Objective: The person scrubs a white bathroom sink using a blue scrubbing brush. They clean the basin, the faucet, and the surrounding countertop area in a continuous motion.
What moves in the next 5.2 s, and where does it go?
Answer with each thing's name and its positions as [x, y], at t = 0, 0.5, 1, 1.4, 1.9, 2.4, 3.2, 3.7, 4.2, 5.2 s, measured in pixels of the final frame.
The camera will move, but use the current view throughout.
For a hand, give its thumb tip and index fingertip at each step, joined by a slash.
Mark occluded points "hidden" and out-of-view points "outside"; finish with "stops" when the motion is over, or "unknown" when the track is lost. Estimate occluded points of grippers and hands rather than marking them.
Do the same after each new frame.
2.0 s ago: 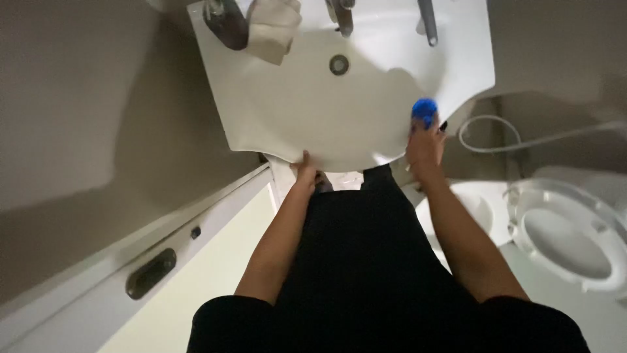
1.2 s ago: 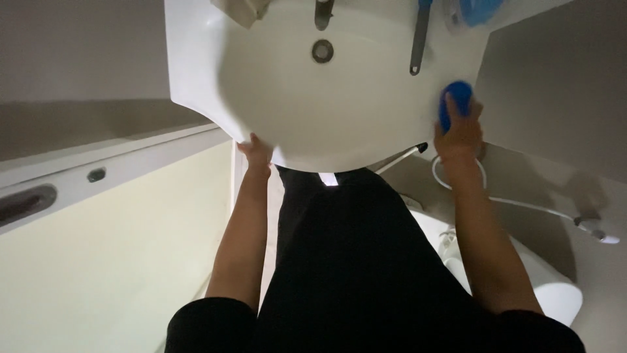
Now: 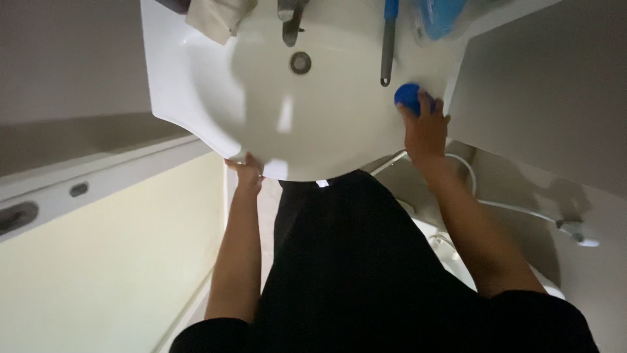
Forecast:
blue scrubbing brush: [413, 100] [407, 139] [411, 137] [381, 146] [336, 152] [270, 154] [248, 160] [240, 140] [300, 126] [270, 59]
left hand: [248, 153]/[223, 162] [257, 156]/[230, 162] [264, 154]/[238, 160] [266, 159]/[241, 161] [255, 169]/[252, 162] [223, 185]/[223, 181] [198, 175]/[211, 175] [206, 152]/[219, 158] [212, 158]/[222, 160] [209, 154]/[223, 153]
right hand: [405, 118]/[399, 106] [391, 152]/[393, 152] [402, 154]/[398, 148] [375, 167]/[376, 168] [330, 169]/[333, 170] [276, 172]/[264, 169] [249, 177]/[239, 174] [243, 151]/[231, 140] [298, 138]/[293, 136] [273, 78]/[262, 68]

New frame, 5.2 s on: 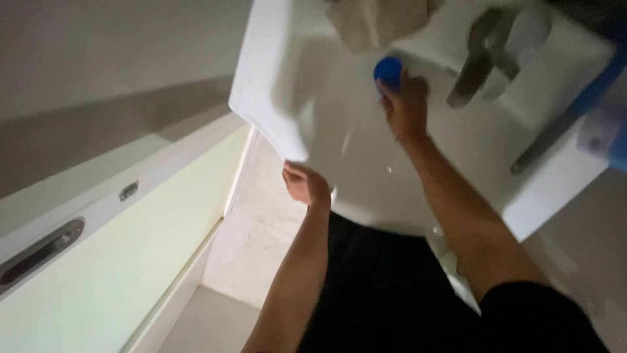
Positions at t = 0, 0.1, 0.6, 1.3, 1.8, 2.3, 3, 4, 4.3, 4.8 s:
blue scrubbing brush: [390, 76] [375, 88] [386, 146] [412, 129] [354, 99] [328, 81] [346, 91] [348, 100] [416, 126] [382, 101]
left hand: [286, 165]/[294, 161] [287, 167]/[294, 164] [283, 167]/[289, 163] [281, 165]/[291, 160] [280, 165]/[294, 167] [280, 166]/[295, 168] [284, 168]/[293, 166] [287, 171]/[297, 175] [285, 174]/[296, 174] [284, 176]/[287, 175]
right hand: [383, 97]/[377, 82] [371, 110]/[365, 97] [390, 162]/[385, 158] [415, 146]/[412, 145] [355, 114]/[362, 122] [332, 102]/[326, 68] [346, 113]/[340, 85] [342, 119]/[344, 99] [403, 144]/[403, 132] [374, 123]/[375, 106]

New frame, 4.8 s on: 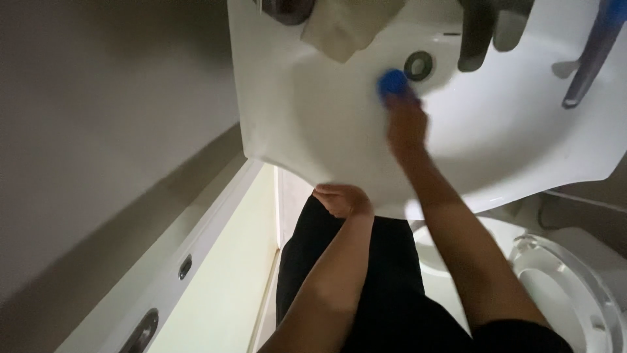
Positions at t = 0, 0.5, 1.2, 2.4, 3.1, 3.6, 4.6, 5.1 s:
blue scrubbing brush: [395, 88] [373, 123] [399, 116] [383, 121] [435, 63] [405, 65] [462, 79] [438, 82]
left hand: [316, 189]/[319, 187] [316, 191]/[318, 189] [318, 189]/[320, 186] [319, 191]/[321, 189] [316, 193]/[330, 193] [313, 194]/[324, 193] [320, 195]/[331, 193] [319, 192]/[309, 193]
right hand: [393, 112]/[389, 96] [382, 140]/[376, 135] [396, 129]/[394, 131] [388, 135]/[381, 126] [435, 71]/[448, 62] [403, 79]/[406, 71] [457, 83]/[457, 71] [433, 87]/[450, 83]

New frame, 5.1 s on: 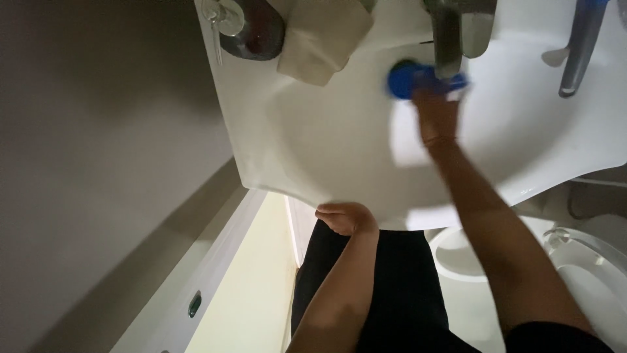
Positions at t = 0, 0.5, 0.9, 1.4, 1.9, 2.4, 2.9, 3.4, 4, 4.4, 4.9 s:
blue scrubbing brush: [421, 81] [367, 148] [452, 105] [407, 138] [365, 165] [427, 123] [383, 160] [361, 141] [382, 151] [388, 152] [345, 138]
left hand: [320, 207]/[313, 208] [318, 210]/[315, 208] [321, 210]/[318, 207] [319, 209]/[314, 207] [323, 210]/[321, 205] [325, 207]/[328, 202] [327, 202]/[334, 199] [327, 205]/[334, 200] [327, 205]/[332, 200] [325, 204]/[331, 198] [324, 207]/[326, 203]
right hand: [416, 87]/[435, 80] [367, 161]/[364, 153] [445, 126]/[448, 119] [418, 151]/[419, 152] [362, 178]/[373, 174] [417, 136]/[423, 124] [389, 175]/[392, 171] [375, 162]/[366, 151] [394, 186]/[380, 158] [397, 171]/[390, 156] [354, 172]/[350, 146]

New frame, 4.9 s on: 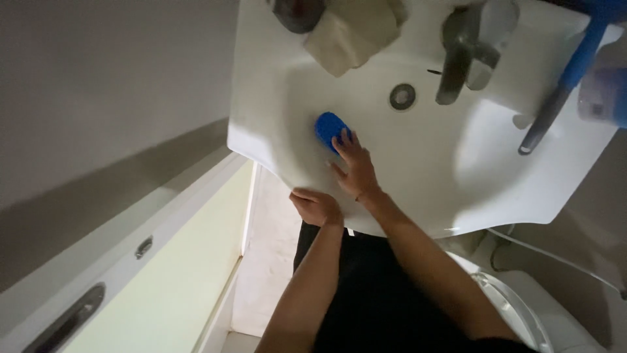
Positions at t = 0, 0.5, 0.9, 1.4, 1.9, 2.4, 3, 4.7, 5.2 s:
blue scrubbing brush: [333, 132] [403, 175] [328, 151] [338, 123] [357, 104] [400, 96] [375, 112] [339, 168] [408, 184]
left hand: [295, 192]/[297, 190] [274, 174]/[279, 176] [255, 165]/[264, 163] [258, 170]/[270, 169] [257, 171]/[267, 169] [259, 169]/[266, 166] [259, 170]/[266, 167] [257, 172]/[263, 170] [265, 169]/[269, 166]
right hand: [332, 166]/[335, 141] [395, 191]/[396, 185] [334, 173]/[337, 155] [334, 153]/[338, 130] [357, 119]/[362, 112] [377, 114]/[392, 96] [360, 131]/[362, 105] [342, 185]/[342, 179] [414, 198]/[414, 199]

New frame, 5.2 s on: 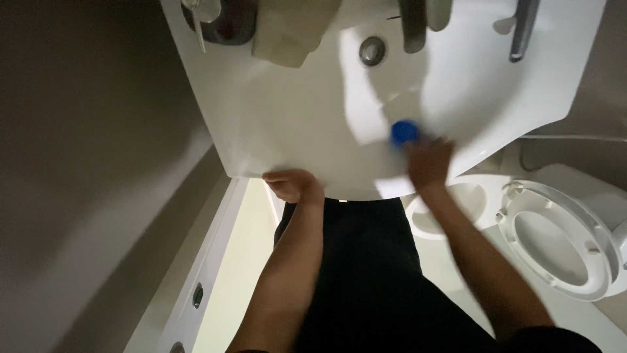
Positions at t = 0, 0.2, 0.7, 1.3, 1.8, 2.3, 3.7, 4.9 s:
blue scrubbing brush: [409, 136] [403, 157] [478, 157] [538, 106] [531, 92] [510, 125] [391, 182] [336, 157]
left hand: [266, 176]/[269, 170] [268, 175]/[267, 170] [261, 166]/[263, 161] [309, 170]/[280, 182] [319, 170]/[290, 182] [313, 160]/[288, 170] [303, 182]/[298, 175] [299, 184]/[294, 179]
right hand: [420, 147]/[420, 148] [409, 172]/[407, 166] [473, 167]/[479, 158] [529, 131]/[534, 111] [516, 115]/[525, 96] [514, 144]/[511, 128] [396, 194]/[381, 192] [343, 171]/[326, 163]

